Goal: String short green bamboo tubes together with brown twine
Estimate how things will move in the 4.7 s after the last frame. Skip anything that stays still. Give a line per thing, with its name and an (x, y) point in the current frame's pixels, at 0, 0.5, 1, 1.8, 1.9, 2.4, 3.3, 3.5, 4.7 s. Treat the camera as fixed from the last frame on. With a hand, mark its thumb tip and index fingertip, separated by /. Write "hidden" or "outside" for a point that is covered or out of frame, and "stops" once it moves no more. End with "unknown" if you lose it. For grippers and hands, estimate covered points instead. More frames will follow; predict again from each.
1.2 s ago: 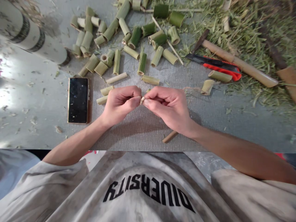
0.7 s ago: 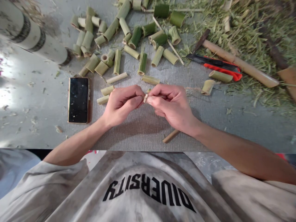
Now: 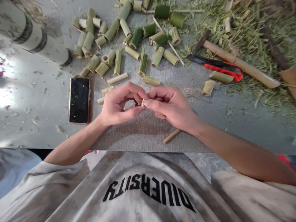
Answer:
pale green bamboo tube: hidden hidden hidden hidden hidden (159, 108) (152, 103) (152, 102) (140, 89)
small pale bamboo peg: (143, 103) (143, 102) (143, 103) (145, 100) (145, 100) (117, 78) (123, 76) (116, 93) hidden
length of brown twine: (191, 92) (191, 92) (193, 91) (191, 92) (191, 92) (130, 92) (129, 89) (136, 89) (148, 93)
left hand: (147, 110)/(145, 100) (149, 115)/(146, 100) (150, 115)/(145, 101) (146, 107)/(146, 97) (146, 111)/(145, 97) (124, 78)/(121, 82) (124, 72)/(118, 76) (133, 85)/(128, 91) (145, 99)/(145, 95)
right hand: (140, 105)/(148, 108) (143, 103)/(149, 106) (144, 102)/(148, 107) (143, 100)/(147, 101) (142, 100)/(146, 100) (154, 81)/(153, 87) (160, 98)/(162, 103) (161, 100)/(162, 106) (147, 95)/(147, 96)

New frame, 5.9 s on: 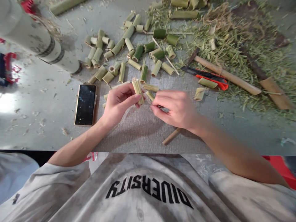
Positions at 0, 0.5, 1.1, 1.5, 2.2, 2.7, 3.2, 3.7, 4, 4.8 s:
pale green bamboo tube: (138, 91) (130, 86) (143, 103) (151, 112) (142, 97) (143, 98) (146, 100) stops
small pale bamboo peg: hidden hidden (143, 95) (155, 105) (140, 86) (143, 88) hidden hidden hidden hidden
length of brown twine: (148, 104) (147, 107) (157, 121) (157, 128) (162, 120) (148, 108) hidden hidden hidden (149, 110)
left hand: (143, 94)/(141, 97) (135, 85)/(134, 89) (147, 108)/(144, 108) (151, 117)/(150, 117) (148, 103)/(144, 101) (147, 103)/(145, 101) (149, 106)/(144, 89) (150, 107)/(149, 91) (154, 111)/(151, 93) (151, 111)/(145, 95)
right hand: (153, 105)/(155, 112) (161, 117)/(167, 121) (156, 103)/(162, 108) (153, 107)/(154, 106) (147, 109)/(153, 106) (152, 108)/(157, 116) (149, 111)/(151, 117) (152, 112)/(158, 119) (154, 112)/(158, 119) (157, 113)/(163, 120)

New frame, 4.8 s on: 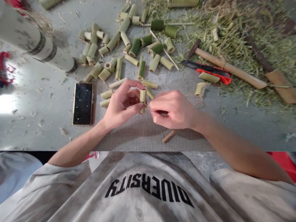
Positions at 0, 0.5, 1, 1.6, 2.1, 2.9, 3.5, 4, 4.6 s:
pale green bamboo tube: (143, 99) (141, 99) (140, 98) (144, 107) (146, 111) (142, 101) (146, 95) (132, 89) (127, 85)
length of brown twine: (147, 107) (146, 105) (145, 104) hidden hidden (154, 122) (159, 121) (163, 114) (160, 103)
wooden-handled carving tool: (169, 136) (169, 136) (169, 136) (169, 136) (169, 136) (169, 136) (169, 136) (169, 136) (190, 158)
left hand: (149, 108)/(142, 91) (146, 105)/(141, 91) (144, 101)/(139, 88) (143, 109)/(146, 102) (142, 112)/(146, 108) (139, 107)/(147, 95) (145, 105)/(149, 86) (136, 92)/(127, 80) (126, 75)/(124, 77)
right hand: (155, 111)/(162, 117) (154, 112)/(160, 118) (154, 112)/(160, 118) (149, 109)/(156, 114) (149, 108)/(158, 114) (155, 107)/(157, 105) (185, 61)/(178, 64) (178, 69)/(180, 73) (180, 133)/(182, 131)

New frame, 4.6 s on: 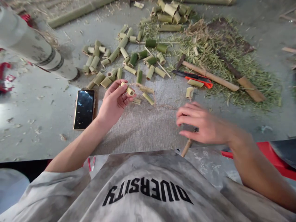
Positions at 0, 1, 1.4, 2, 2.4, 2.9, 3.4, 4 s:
pale green bamboo tube: (129, 90) (136, 96) (135, 96) (123, 87) (126, 90) (128, 91) (128, 88) (125, 86)
length of brown twine: (158, 105) (156, 96) (158, 96) (166, 99) (161, 96) (158, 95) hidden hidden
wooden-handled carving tool: (187, 146) (163, 106) (159, 104) (179, 92) (181, 85) (181, 85) hidden hidden
thin pale bamboo stick: (157, 62) (157, 62) (157, 62) (157, 62) (152, 55) (162, 59) (149, 74) (147, 77)
left hand: (128, 82)/(126, 83) (138, 89)/(131, 90) (139, 92)/(132, 92) (126, 80)/(122, 85) (129, 83)/(125, 86) (129, 85)/(127, 88) (129, 81)/(125, 85) (127, 81)/(121, 86)
right hand: (177, 131)/(179, 130) (171, 109)/(170, 108) (168, 107)/(166, 107) (185, 91)/(183, 92) (163, 67)/(159, 68) (163, 64)/(160, 70) (163, 76)/(164, 84) (160, 83)/(159, 90)

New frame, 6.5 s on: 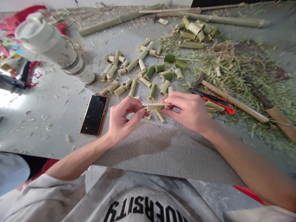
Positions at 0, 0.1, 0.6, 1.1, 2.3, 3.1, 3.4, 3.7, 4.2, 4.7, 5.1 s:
pale green bamboo tube: (155, 107) (156, 106) (156, 104) (156, 104) (155, 106) (155, 105) (155, 106) (151, 103) (149, 113) (145, 112) (140, 109)
thin pale bamboo stick: (162, 105) (163, 104) (166, 103) (166, 102) (165, 105) (165, 105) (165, 105) (162, 107) (160, 108) (152, 115) (152, 116)
left hand: (146, 109)/(141, 110) (145, 107)/(140, 109) (144, 102)/(147, 100) (146, 103)/(148, 101) (143, 104)/(140, 102) (144, 103)/(139, 101) (146, 104)/(141, 103) (147, 106)/(143, 101) (149, 109)/(143, 104) (147, 105)/(139, 98) (144, 102)/(137, 95)
right hand: (158, 110)/(161, 109) (159, 109)/(162, 108) (159, 109)/(161, 109) (159, 108)/(162, 109) (158, 112)/(165, 111) (157, 112)/(165, 111) (157, 113)/(165, 112) (154, 114)/(163, 113) (155, 111)/(157, 110) (155, 115)/(160, 123) (157, 116)/(161, 124)

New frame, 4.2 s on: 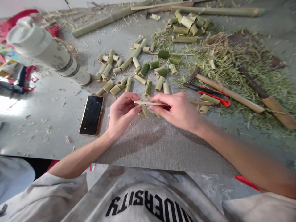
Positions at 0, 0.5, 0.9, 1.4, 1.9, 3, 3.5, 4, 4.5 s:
pale green bamboo tube: (144, 109) (139, 109) (135, 106) (135, 109) (139, 106) (127, 122) (130, 117) (137, 117) (134, 107)
length of brown twine: hidden hidden hidden (142, 115) (143, 118) (128, 131) (143, 131) (144, 131) hidden
thin pale bamboo stick: (155, 104) (147, 111) (147, 112) (140, 129) (142, 127) (139, 150) (149, 116) (150, 116) (143, 118)
left hand: (143, 105)/(138, 101) (141, 102)/(133, 95) (138, 99)/(131, 93) (136, 101)/(135, 93) (140, 101)/(146, 97) (124, 106)/(133, 106) (127, 101)/(136, 100) (134, 104)/(141, 100) (134, 94)/(143, 96)
right hand: (150, 107)/(152, 106) (150, 111)/(155, 118) (152, 112)/(157, 119) (150, 122)/(154, 129) (145, 121)/(154, 129) (132, 151)/(141, 142) (158, 113)/(172, 128) (157, 114)/(167, 129) (140, 118)/(147, 118)

